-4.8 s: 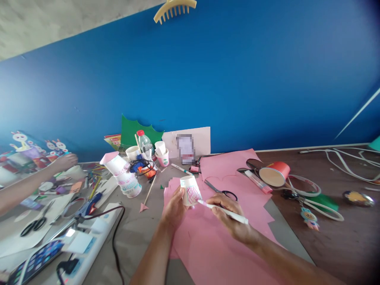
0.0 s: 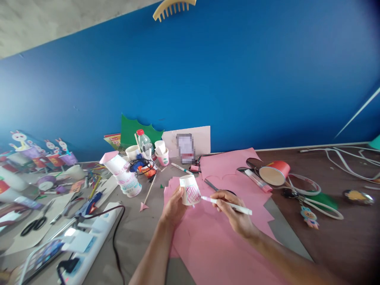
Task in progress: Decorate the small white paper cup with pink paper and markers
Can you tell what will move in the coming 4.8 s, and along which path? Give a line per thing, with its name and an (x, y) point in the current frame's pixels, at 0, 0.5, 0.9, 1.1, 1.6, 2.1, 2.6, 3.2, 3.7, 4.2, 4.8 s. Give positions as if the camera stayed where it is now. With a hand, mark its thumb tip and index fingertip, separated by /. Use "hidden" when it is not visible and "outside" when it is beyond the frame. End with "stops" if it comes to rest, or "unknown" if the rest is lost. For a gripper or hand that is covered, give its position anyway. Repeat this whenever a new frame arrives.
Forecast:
right hand: (216, 198)/(211, 202) (217, 195)/(212, 197) (217, 195)/(211, 196) (217, 196)/(211, 196) (216, 196)/(210, 197) (217, 196)/(211, 198) (215, 196)/(211, 199) (216, 197)/(211, 200) (217, 197)/(212, 198) (218, 197)/(212, 196) (218, 197)/(211, 193)

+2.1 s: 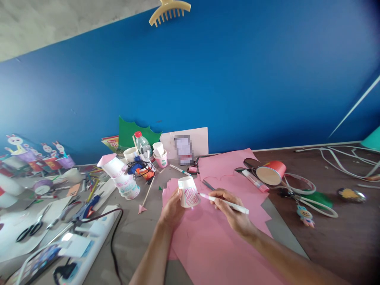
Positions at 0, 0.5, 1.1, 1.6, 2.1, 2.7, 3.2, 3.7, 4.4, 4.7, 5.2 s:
white marker with pink tip: (225, 203) (224, 204) (224, 204) (226, 203) (225, 203) (224, 202) (228, 196) (221, 195) (218, 190) stops
right hand: (214, 197)/(209, 199) (213, 197)/(209, 200) (213, 198)/(209, 201) (215, 198)/(210, 199) (215, 198)/(209, 197) (215, 197)/(209, 194) (219, 191)/(213, 184) (215, 194)/(208, 185) (206, 203)/(209, 182) stops

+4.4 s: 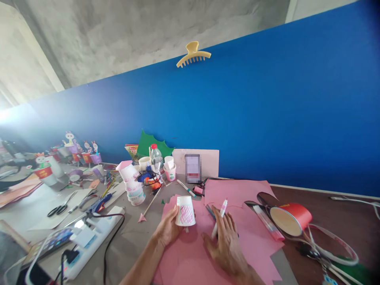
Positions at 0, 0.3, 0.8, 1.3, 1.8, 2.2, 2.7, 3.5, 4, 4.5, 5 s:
small white paper cup with pink crosshatch: (185, 211) (187, 212) (188, 210) (188, 210) (191, 210) (192, 214) (198, 221) (204, 224) (200, 220) stops
white marker with pink tip: (220, 219) (219, 217) (217, 218) (211, 227) (212, 227) (216, 228) (222, 223) (224, 221) (226, 221) (229, 224) (228, 235)
left hand: (178, 205)/(190, 206) (181, 210)/(190, 206) (178, 204)/(190, 206) (179, 205)/(193, 207) (186, 209)/(194, 201) (199, 232)/(201, 204) (206, 236)/(193, 199) (207, 242)/(200, 206) (201, 232)/(195, 204) (198, 226)/(194, 203) (197, 224)/(194, 203)
right hand: (205, 230)/(211, 207) (207, 227)/(211, 208) (208, 228)/(210, 208) (201, 243)/(206, 218) (202, 243)/(207, 216) (204, 243)/(210, 217) (208, 236)/(212, 212) (214, 232)/(213, 211) (212, 231)/(219, 208) (233, 218)/(217, 210) (215, 229)/(215, 236)

